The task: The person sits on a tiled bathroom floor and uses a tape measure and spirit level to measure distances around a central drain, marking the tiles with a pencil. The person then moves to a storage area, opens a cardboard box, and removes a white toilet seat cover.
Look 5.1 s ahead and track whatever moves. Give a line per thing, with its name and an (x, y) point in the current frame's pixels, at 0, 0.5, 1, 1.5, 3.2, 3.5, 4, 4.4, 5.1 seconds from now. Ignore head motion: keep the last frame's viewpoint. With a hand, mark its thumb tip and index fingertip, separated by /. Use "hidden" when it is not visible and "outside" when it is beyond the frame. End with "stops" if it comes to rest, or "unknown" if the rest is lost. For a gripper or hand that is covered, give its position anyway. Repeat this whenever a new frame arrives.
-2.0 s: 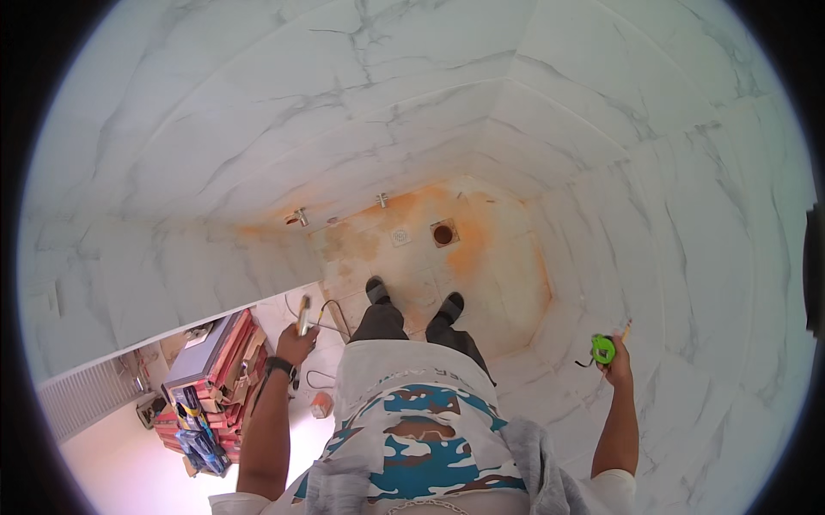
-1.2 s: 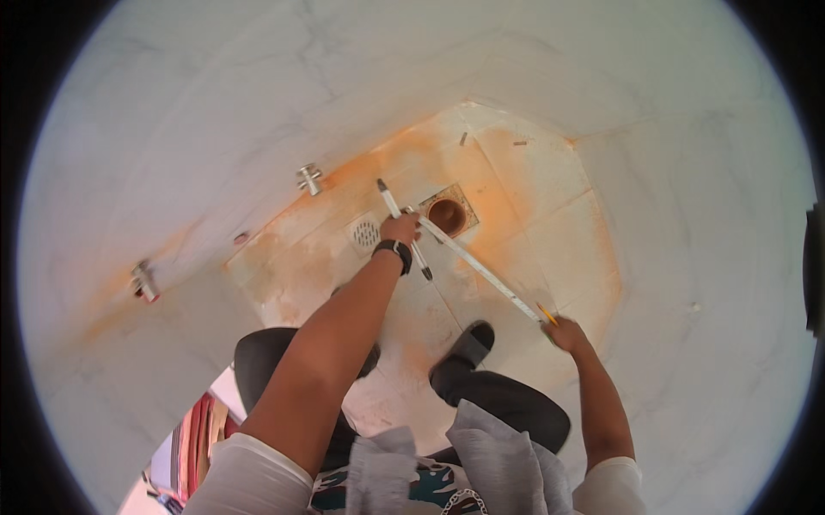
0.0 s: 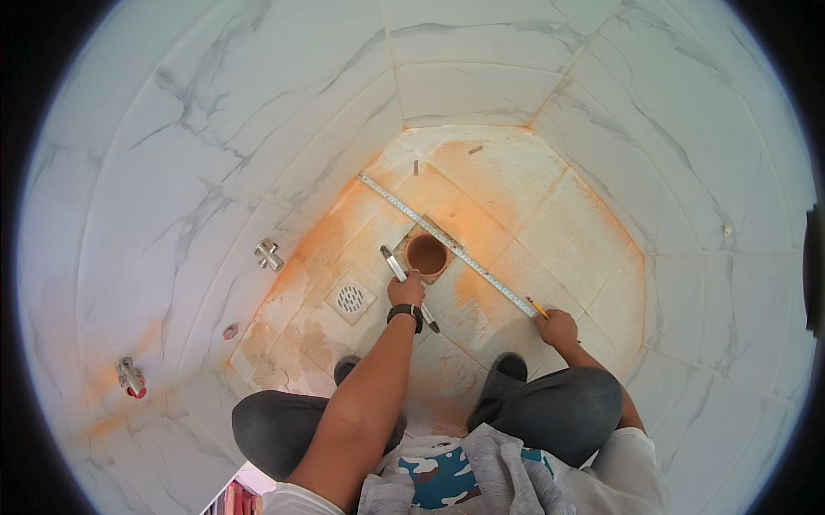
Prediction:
yellow spirit level: (405, 282) (402, 262) (420, 269) (468, 312) (461, 332) (461, 330) (464, 330) stops
left hand: (416, 272)/(413, 274) (414, 267)/(408, 268) (434, 274)/(427, 279) (479, 325)/(462, 330) (475, 346)/(460, 353) (475, 345)/(459, 350) (476, 345)/(460, 350) (476, 344)/(460, 350) (489, 318)/(476, 329)

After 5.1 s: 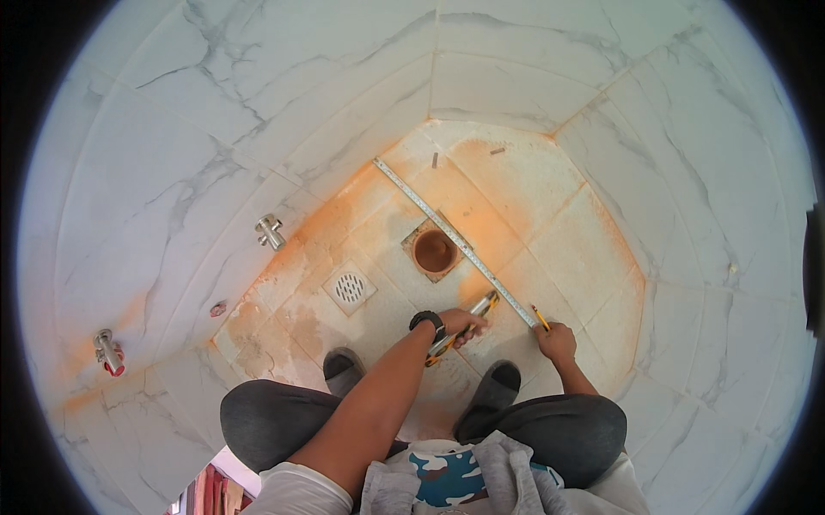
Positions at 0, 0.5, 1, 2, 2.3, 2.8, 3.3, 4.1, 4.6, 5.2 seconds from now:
yellow spirit level: (463, 326) (438, 276) (444, 278) (424, 231) (378, 236) (399, 236) (382, 249) (390, 250) (393, 249) (405, 264)
green tape measure: (535, 327) (534, 326) (533, 326) (535, 327) (551, 339) (567, 346) (582, 353) stops
yellow pencil: (540, 318) (539, 317) (538, 316) (538, 317) (556, 330) (586, 342) (584, 323) (468, 198) (584, 210) (559, 273)
left hand: (490, 323)/(474, 333) (446, 249)/(446, 264) (457, 265)/(452, 280) (432, 245)/(415, 232) (391, 238)/(378, 233) (408, 241)/(395, 240) (389, 246)/(380, 249) (399, 252)/(390, 258) (398, 252)/(388, 251) (406, 257)/(395, 250)
right hand: (538, 326)/(545, 332) (537, 326)/(544, 331) (536, 326)/(543, 330) (535, 325)/(542, 331) (551, 338)/(558, 343) (580, 348)/(593, 363) (583, 329)/(597, 327) (473, 213)/(480, 212) (592, 224)/(598, 219) (566, 280)/(575, 278)

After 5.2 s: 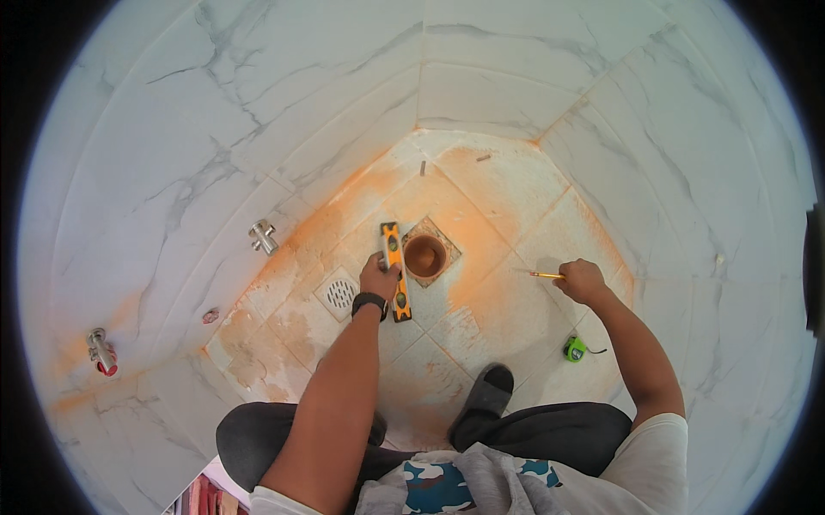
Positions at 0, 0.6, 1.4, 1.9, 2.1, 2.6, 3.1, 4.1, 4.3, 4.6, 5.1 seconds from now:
yellow spirit level: (396, 270) (428, 237) (422, 251) (432, 349) stops
green tape measure: (575, 348) (575, 348) (576, 348) (520, 282) (494, 291) (547, 344) (541, 384) (523, 361) stops
yellow pencil: (548, 276) (550, 283) (577, 340) (517, 257) (487, 275) (546, 335) (542, 377) (521, 350) stops
left hand: (396, 264)/(386, 258) (424, 242)/(420, 234) (418, 278)/(408, 255) (431, 341)/(422, 327) (475, 285)/(478, 285) (412, 244)/(410, 240) stops
right hand: (555, 282)/(564, 279) (554, 298)/(563, 297) (571, 357)/(586, 337) (517, 278)/(514, 282) (484, 297)/(495, 283) (542, 348)/(551, 350) (529, 390)/(545, 383) (512, 371)/(526, 357) (511, 371)/(526, 357) (511, 370)/(523, 351) (513, 370)/(521, 351)

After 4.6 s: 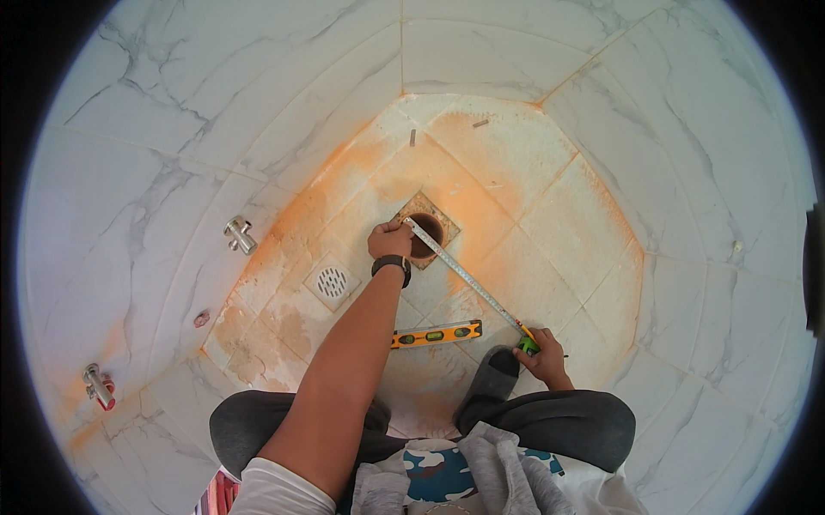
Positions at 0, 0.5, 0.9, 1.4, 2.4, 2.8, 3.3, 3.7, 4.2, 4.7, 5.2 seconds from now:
yellow pencil: (526, 331) (527, 333) (526, 331) (525, 330) (526, 327) (531, 322) (511, 271) (462, 234) (527, 357) (540, 340) (536, 343)
left hand: (407, 224)/(399, 226) (407, 223)/(399, 220) (406, 222)/(401, 218) (406, 222)/(401, 219) (405, 222)/(401, 217) (406, 223)/(402, 218) (405, 214)/(403, 208) (409, 222)/(409, 211) (406, 217)/(412, 207) (404, 215)/(405, 209) (402, 218)/(405, 211)
right hand: (517, 351)/(529, 331) (518, 351)/(527, 330) (518, 351)/(527, 330) (517, 351)/(529, 329) (514, 347)/(529, 330) (519, 339)/(538, 312) (512, 295)/(516, 275) (456, 270)/(472, 250) (523, 366)/(536, 335) (534, 360)/(534, 335) (524, 361)/(531, 338)

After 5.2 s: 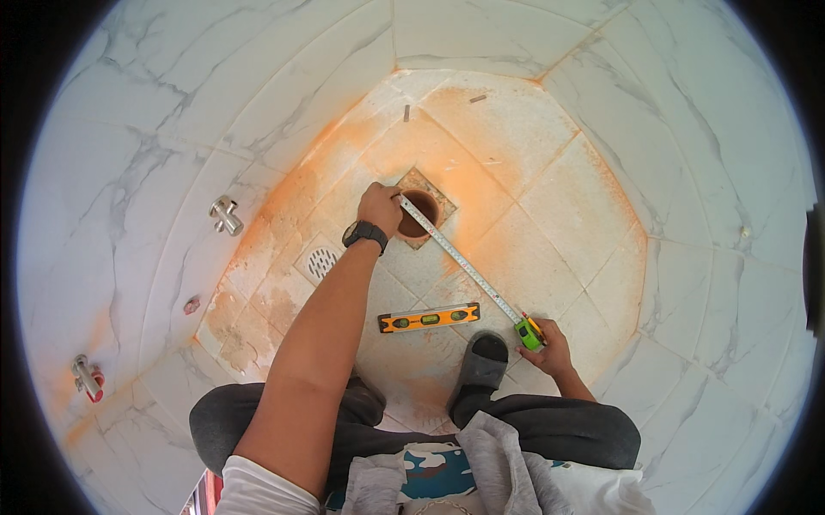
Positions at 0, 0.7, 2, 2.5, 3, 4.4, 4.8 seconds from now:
yellow spirit level: (429, 318) (429, 318) (429, 318) (430, 319) (414, 253) (410, 209) (408, 207)
yellow pencil: (536, 328) (539, 324) (558, 317) (467, 325) (449, 231) (428, 176) (426, 177)
left hand: (396, 197)/(399, 190) (392, 201)/(394, 195) (391, 206)/(386, 190) (407, 340)/(405, 314) (388, 282)/(379, 255) (395, 240)/(379, 218) (393, 237)/(379, 216)
right hand: (524, 347)/(531, 323) (529, 340)/(535, 322) (537, 330)/(555, 307) (483, 331)/(473, 309) (464, 249)/(449, 222) (449, 194)/(431, 175) (448, 191)/(430, 174)

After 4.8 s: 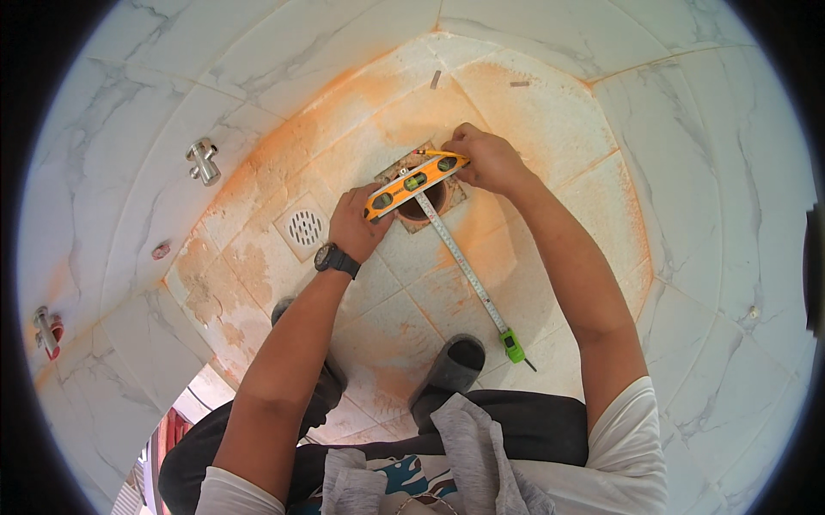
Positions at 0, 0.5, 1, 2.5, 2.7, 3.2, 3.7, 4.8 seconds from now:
yellow spirit level: (414, 183) (415, 181) (416, 182) (427, 175) (434, 175) stops
yellow pencil: (442, 153) (447, 147) (446, 148) (443, 154) (444, 154) (446, 153) (515, 150) (516, 165)
left hand: (390, 212)/(379, 185) (392, 212)/(379, 186) (394, 213)/(381, 187) (420, 177)/(404, 157) (439, 166)/(418, 149) (446, 168)/(428, 158) (439, 168)/(422, 159) (437, 167)/(423, 158)
right hand: (463, 174)/(447, 151) (468, 166)/(450, 147) (471, 165)/(452, 148) (471, 164)/(450, 150) (470, 165)/(450, 151) (468, 167)/(450, 151) (492, 147)/(486, 160) (481, 165)/(482, 162)

